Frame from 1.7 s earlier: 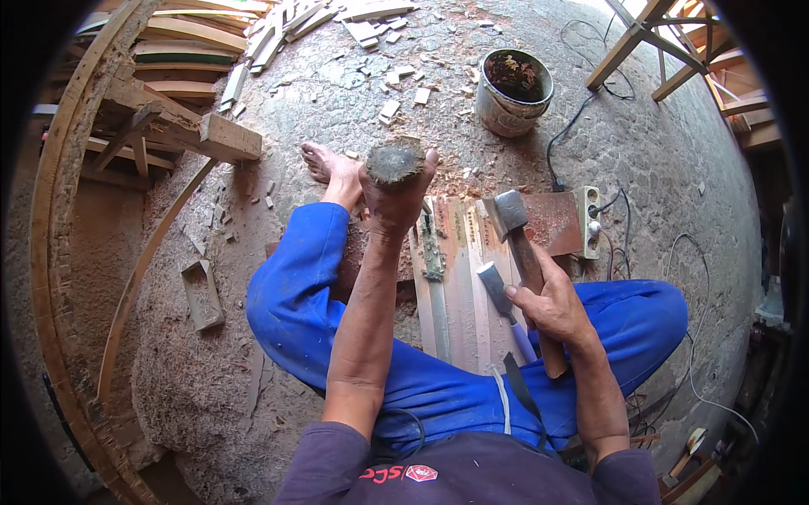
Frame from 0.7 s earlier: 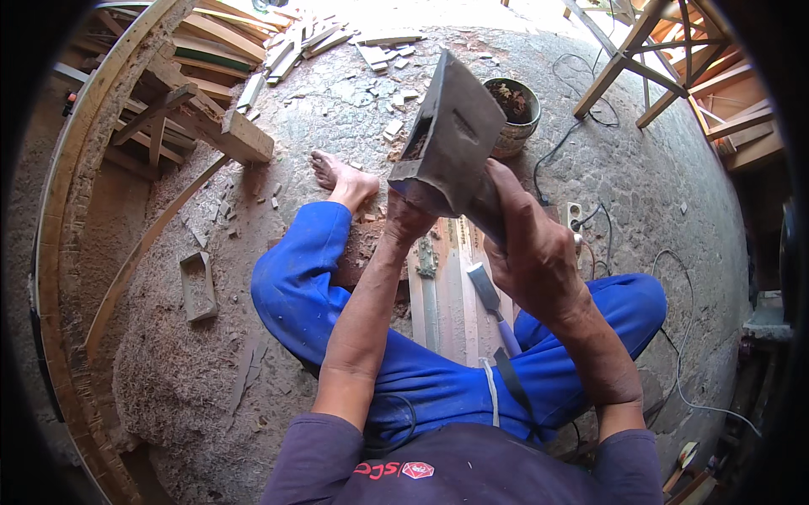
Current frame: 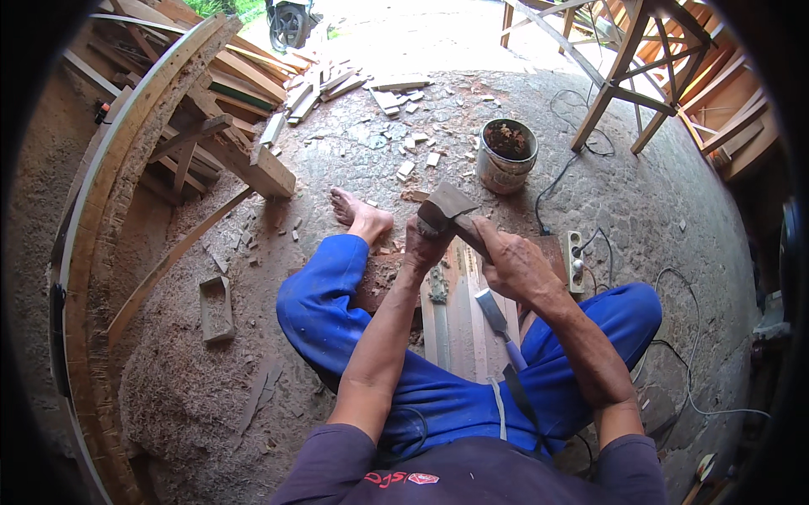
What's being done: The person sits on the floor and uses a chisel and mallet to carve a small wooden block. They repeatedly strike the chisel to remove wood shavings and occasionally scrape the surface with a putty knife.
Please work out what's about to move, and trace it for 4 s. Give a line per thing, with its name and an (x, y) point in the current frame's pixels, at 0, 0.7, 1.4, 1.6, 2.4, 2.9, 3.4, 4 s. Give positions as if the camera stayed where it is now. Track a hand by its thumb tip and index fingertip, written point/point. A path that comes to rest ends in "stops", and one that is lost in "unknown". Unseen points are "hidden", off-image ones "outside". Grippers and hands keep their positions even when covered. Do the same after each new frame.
hatchet with wooden handle: (470, 232) (488, 250) (447, 149) (443, 148) (442, 141) (495, 229) (499, 249) (463, 322)
narrow chisel with wooden handle: (430, 232) (438, 254) (429, 210) (421, 212) (427, 218) (425, 204) (423, 217) (368, 155)
left hand: (456, 213)/(451, 205) (461, 239)/(449, 236) (439, 177)/(434, 173) (434, 179)/(432, 181) (431, 179)/(424, 178) (434, 188)/(427, 183) (429, 186)/(426, 189) (364, 110)/(361, 117)
right hand: (488, 254)/(477, 212) (499, 278)/(493, 232) (472, 167)/(459, 156) (468, 161)/(455, 151) (465, 159)/(453, 147) (486, 239)/(491, 218) (488, 263)/(493, 243) (478, 333)/(474, 323)

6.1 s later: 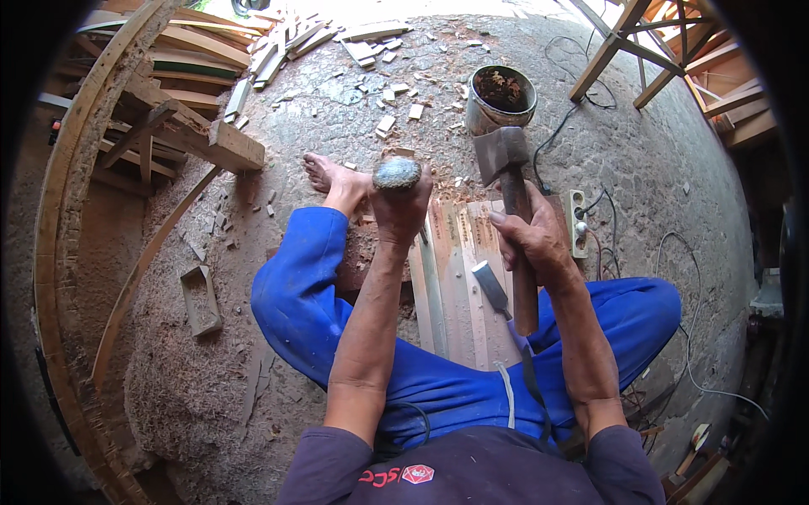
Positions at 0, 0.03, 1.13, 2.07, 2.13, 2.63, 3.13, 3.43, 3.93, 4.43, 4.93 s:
hatchet with wooden handle: (516, 208) (516, 207) (482, 220) (637, 240) (636, 243) (624, 241) (634, 235) (559, 259) (533, 257) (526, 258) (460, 215)
narrow chisel with wooden handle: (399, 184) (412, 186) (422, 210) (530, 214) (528, 221) (533, 232) stops
wide chisel with purple handle: (504, 312) (504, 312) (504, 312) (504, 312) (504, 312) (505, 303) (516, 220) (438, 148) (431, 168) (434, 170) (421, 208)
left hand: (440, 171)/(427, 178) (447, 172)/(434, 177) (442, 194)/(435, 194) (546, 253)/(544, 248) (543, 258)/(542, 251) (505, 327)/(514, 320) (521, 229)/(519, 211) (460, 150)/(456, 135) (461, 151)/(446, 175) (457, 156)/(445, 175) (455, 191)/(451, 193)
right hand: (493, 213)/(499, 185) (492, 212)/(499, 181) (492, 252)/(488, 219) (623, 231)/(626, 216) (621, 234)/(625, 219) (609, 231)/(612, 216) (604, 240)/(615, 208) (540, 266)/(546, 236) (512, 267)/(517, 240) (505, 269)/(510, 241) (489, 232)/(479, 193)

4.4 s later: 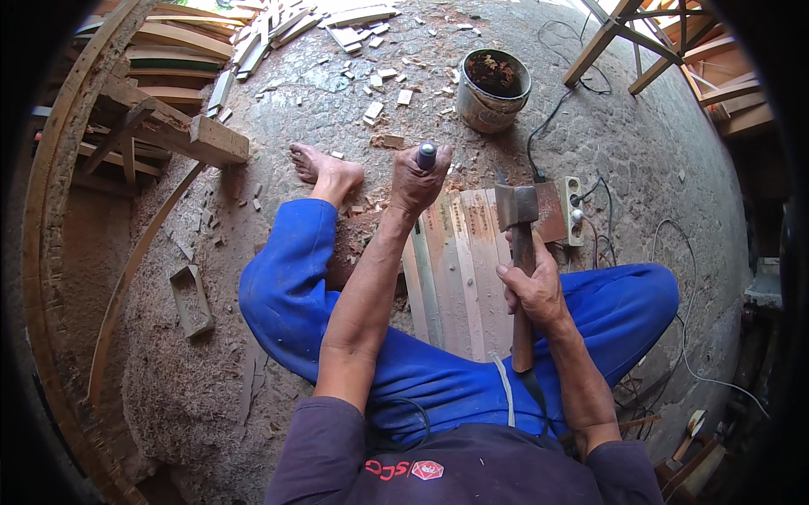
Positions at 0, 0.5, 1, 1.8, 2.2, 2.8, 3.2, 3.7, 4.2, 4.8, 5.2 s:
hatchet with wooden handle: (522, 256) (453, 214) (503, 223) (537, 218) (524, 226) (519, 231) (508, 228) (489, 190) (418, 172) (426, 153) (457, 207)
wide chisel with purple handle: (425, 167) (412, 207) (422, 176) (398, 128) (387, 157) (391, 172) (399, 174) (383, 175) (387, 179) (391, 183) (389, 203)
left hand: (448, 150)/(436, 170) (446, 187)/(442, 189) (444, 162)/(433, 182) (434, 115)/(418, 120) (414, 130)/(403, 152) (417, 145)/(411, 172) (422, 153)/(413, 177) (407, 155)/(402, 179) (415, 154)/(412, 152) (422, 158)/(421, 167) (423, 186)/(423, 190)
right hand: (501, 269)/(505, 238) (484, 231)/(473, 191) (489, 243)/(492, 196) (512, 236)/(516, 202) (504, 240)/(505, 210) (498, 249)/(501, 213) (487, 238)/(488, 194) (472, 214)/(471, 155) (458, 187)/(435, 158) (459, 171)/(439, 135) (470, 229)/(457, 192)

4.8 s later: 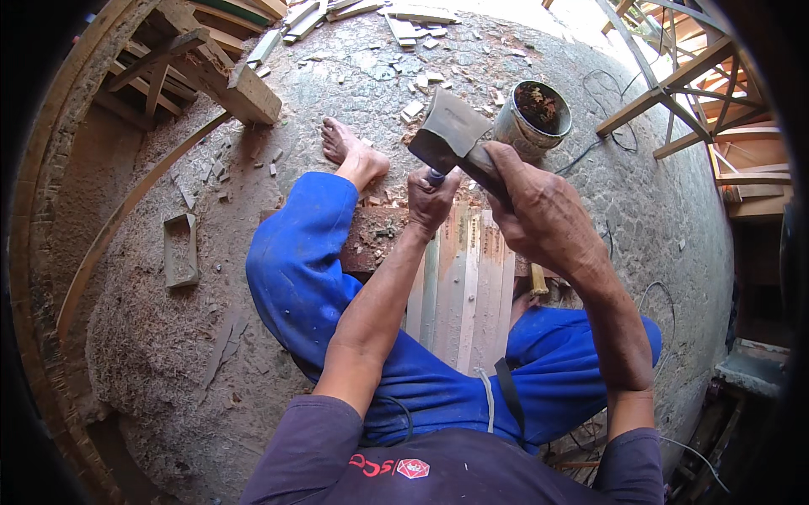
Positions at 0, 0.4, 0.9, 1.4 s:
hatchet with wooden handle: (480, 167) (488, 225) (516, 235) (496, 216)
wide chisel with purple handle: (432, 184) (427, 203) (424, 186) (439, 196)
left hand: (461, 169)/(457, 176) (456, 195)/(455, 199) (450, 170)/(439, 193) (464, 186)/(459, 194)
right hand: (506, 192)/(498, 154) (495, 248)/(491, 211) (500, 252)/(507, 210) (495, 241)/(497, 192)

